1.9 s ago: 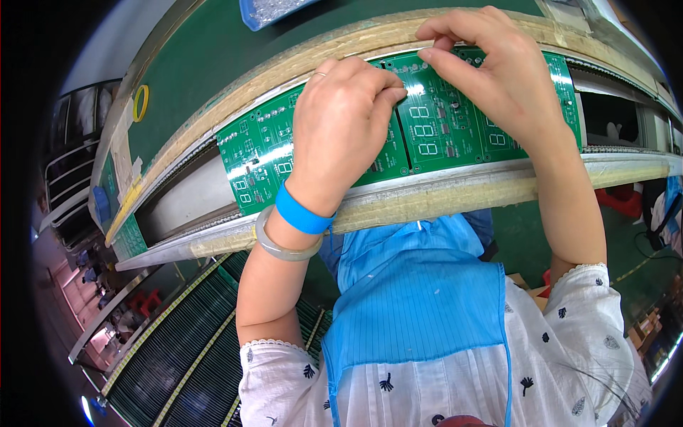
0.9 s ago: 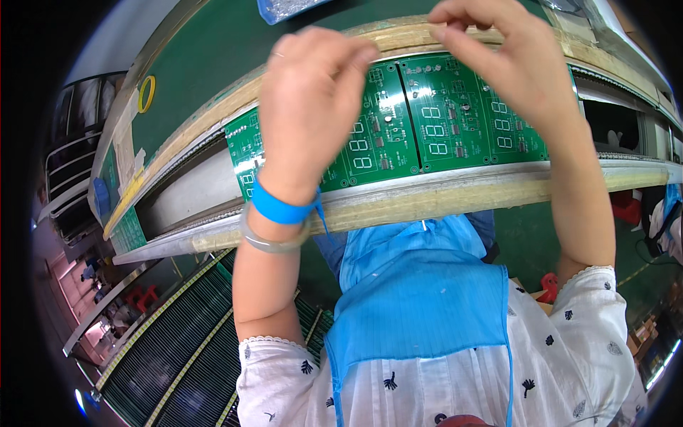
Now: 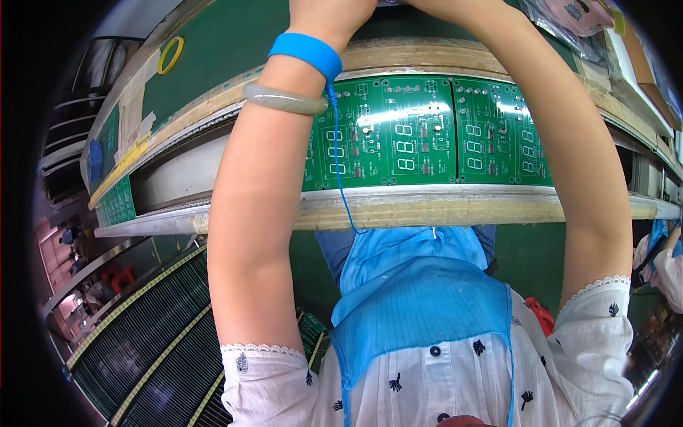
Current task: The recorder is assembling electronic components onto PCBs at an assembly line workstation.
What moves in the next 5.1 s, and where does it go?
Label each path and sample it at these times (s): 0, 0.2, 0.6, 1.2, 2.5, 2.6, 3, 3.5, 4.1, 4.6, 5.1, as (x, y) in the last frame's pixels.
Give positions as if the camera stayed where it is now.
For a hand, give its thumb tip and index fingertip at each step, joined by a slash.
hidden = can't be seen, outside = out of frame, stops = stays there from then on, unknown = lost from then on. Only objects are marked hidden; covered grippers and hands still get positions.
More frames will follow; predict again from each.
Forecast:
small clear LED: hidden hidden hidden (408, 17) (398, 106) (398, 107) (394, 107) hidden hidden hidden hidden
left hand: outside outside outside (345, 38)/(352, 27) (362, 73)/(358, 66) (362, 73)/(359, 66) (367, 73)/(364, 67) (372, 76)/(371, 69) (387, 94)/(381, 85) (385, 94)/(379, 87) (388, 97)/(383, 93)
right hand: outside outside outside (417, 16)/(406, 3) (414, 107)/(398, 90) (412, 106)/(398, 89) (408, 103)/(391, 86) (417, 101)/(389, 82) (436, 73)/(424, 42) (451, 80)/(455, 50) (438, 73)/(436, 46)

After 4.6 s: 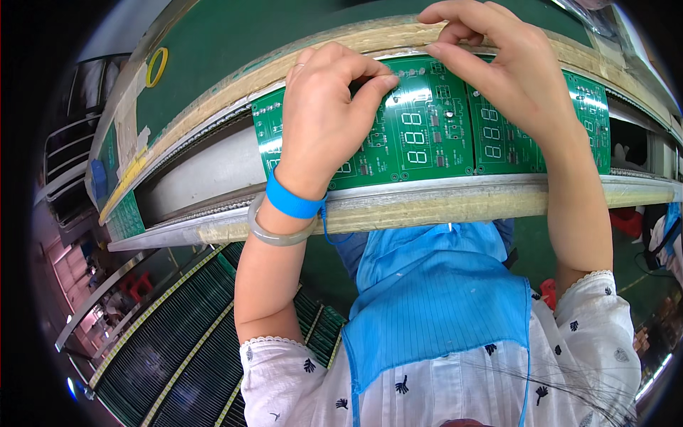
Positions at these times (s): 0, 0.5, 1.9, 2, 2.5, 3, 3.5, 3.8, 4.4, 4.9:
green circuit board panel: (361, 128) (361, 128) (361, 128) (361, 128) (370, 127) (400, 119) stops
green circuit board panel: (542, 126) (542, 126) (542, 126) (542, 126) (552, 121) (557, 118) stops
small clear LED: hidden hidden hidden hidden hidden hidden hidden (391, 10) (383, 45) (378, 77)
left hand: (385, 80)/(378, 73) (389, 83)/(382, 80) (386, 83)/(378, 74) (342, 73)/(336, 66) (271, 111)/(251, 105) (274, 44)/(266, 49) outside outside outside (316, 42)/(327, 32)
right hand: (458, 59)/(460, 23) (442, 52)/(436, 22) (449, 46)/(443, 19) (454, 30)/(450, 8) outside outside outside (408, 4)/outside (389, 43)/(378, 32) (384, 76)/(387, 63)

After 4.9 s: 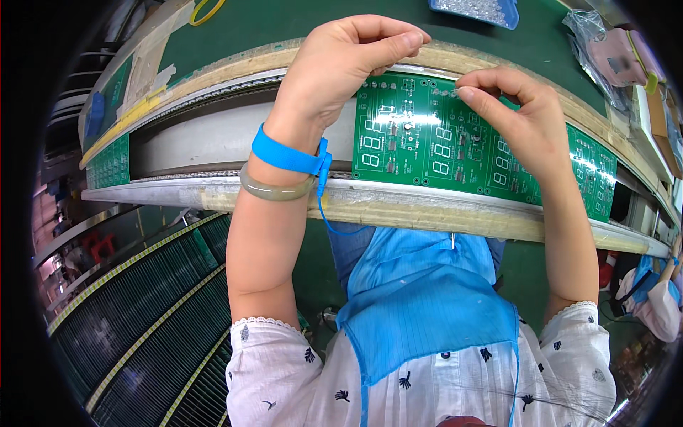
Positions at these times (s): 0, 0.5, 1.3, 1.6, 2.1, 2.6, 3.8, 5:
left hand: (418, 43)/(422, 38) (411, 46)/(416, 44) (412, 55)/(413, 41) (410, 56)/(412, 41) (418, 68)/(419, 55) (428, 102)/(434, 89) outside outside
right hand: (463, 95)/(462, 86) (457, 103)/(458, 92) (446, 112)/(451, 105) (443, 111)/(452, 108) (445, 109)/(458, 105) (479, 94)/(487, 93) (492, 4)/(494, 4) (527, 20)/(514, 14)

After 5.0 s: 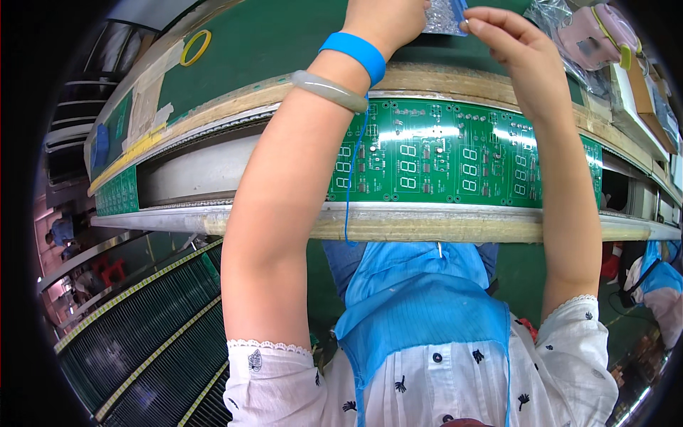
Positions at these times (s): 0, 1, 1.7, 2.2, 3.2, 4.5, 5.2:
green circuit board panel: (423, 151) (423, 151) (423, 151) (423, 151) (423, 151) (423, 151) (495, 152)
green circuit board panel: (555, 164) (555, 164) (555, 164) (555, 164) (555, 164) (555, 164) (627, 197)
small clear LED: (463, 26) (375, 98) (342, 122) hidden hidden hidden hidden
left hand: (423, 0)/outside (312, 65)/(324, 63) (313, 74)/(321, 72) (308, 77)/(318, 78) (338, 117)/(335, 114) (329, 107)/(322, 109) (254, 80)/(262, 102)
right hand: (476, 24)/(466, 19) (381, 100)/(375, 91) (352, 124)/(345, 113) (353, 128)/(341, 114) (386, 107)/(386, 85) (382, 109)/(383, 89) (358, 205)/(379, 179)

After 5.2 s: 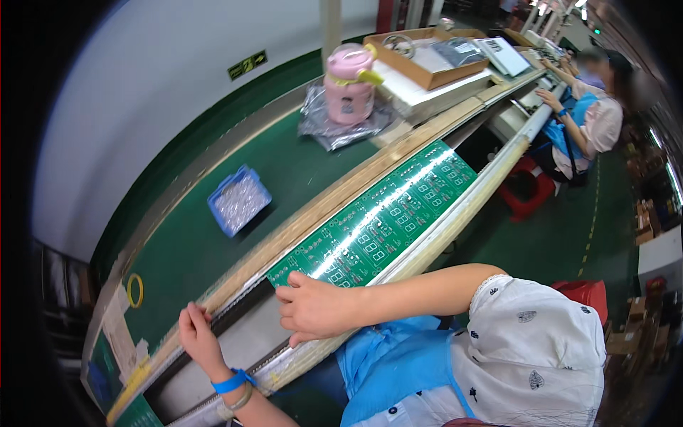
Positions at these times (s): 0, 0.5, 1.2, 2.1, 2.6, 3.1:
green circuit board panel: (344, 251) (412, 195) (470, 139) (533, 93) stops
green circuit board panel: (432, 184) (493, 142) (522, 112) (584, 83) stops
right hand: (298, 345)/(299, 322) (353, 271)/(367, 256) (427, 177)/(442, 177) (474, 136)/(484, 137) (478, 142)/(483, 143) (464, 136)/(473, 135)

